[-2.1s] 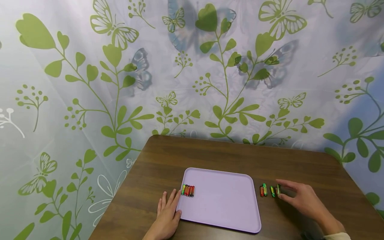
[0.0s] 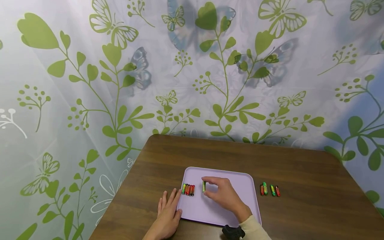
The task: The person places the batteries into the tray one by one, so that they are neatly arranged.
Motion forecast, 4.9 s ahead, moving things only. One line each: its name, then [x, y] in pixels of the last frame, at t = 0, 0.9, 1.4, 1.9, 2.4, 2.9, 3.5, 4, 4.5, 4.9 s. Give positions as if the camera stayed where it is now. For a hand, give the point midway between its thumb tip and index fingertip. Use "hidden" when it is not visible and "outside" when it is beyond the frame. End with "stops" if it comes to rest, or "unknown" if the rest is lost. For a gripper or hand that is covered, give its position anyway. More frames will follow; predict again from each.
green and yellow battery: [204, 186] [195, 189] stops
right hand: [206, 187] [197, 190] [204, 187] [221, 185] [238, 184] [258, 186] [274, 188] stops

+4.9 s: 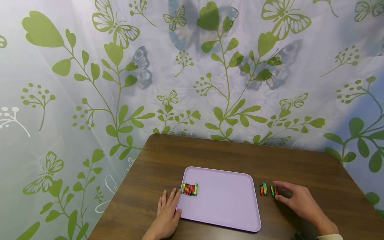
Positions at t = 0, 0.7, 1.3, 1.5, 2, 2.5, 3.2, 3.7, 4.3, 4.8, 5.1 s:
red and black battery: [276, 191] [248, 184] [226, 181] [220, 181] [204, 186] [199, 190] stops
right hand: [277, 191] [250, 184] [227, 182] [221, 181] [206, 187] [200, 191] [204, 190] [213, 188] [232, 187] [248, 187] [256, 187]

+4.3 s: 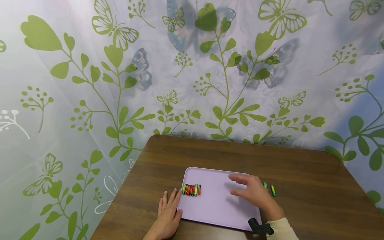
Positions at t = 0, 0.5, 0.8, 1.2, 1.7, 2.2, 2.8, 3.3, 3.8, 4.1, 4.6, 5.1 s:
green and yellow battery: [274, 191] [274, 191] [274, 191] [274, 191] [274, 191] [274, 190] [264, 186] [241, 182] [221, 184] [211, 186] [203, 188] [201, 189]
right hand: [232, 186] [248, 186] [256, 186] [265, 185] [270, 189] [274, 190] [262, 186] [243, 182] [223, 184] [212, 187] [204, 189] [201, 190]

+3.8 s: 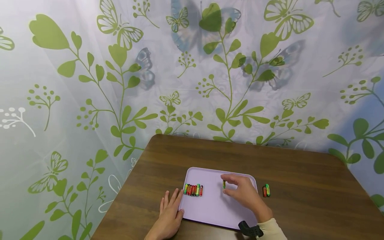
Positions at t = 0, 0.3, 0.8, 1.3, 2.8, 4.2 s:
green and yellow battery: [224, 185] [214, 187] [206, 189] stops
right hand: [225, 185] [214, 187] [206, 189] [203, 191] [265, 182] [269, 183]

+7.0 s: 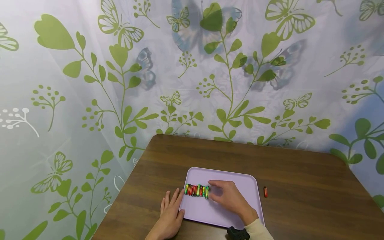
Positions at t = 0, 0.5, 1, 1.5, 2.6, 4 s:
red and black battery: [266, 192] [266, 192] [266, 192] [266, 192] [266, 191] [210, 191]
right hand: [211, 190] [229, 185] [253, 186] [267, 191] [266, 190] [211, 192]

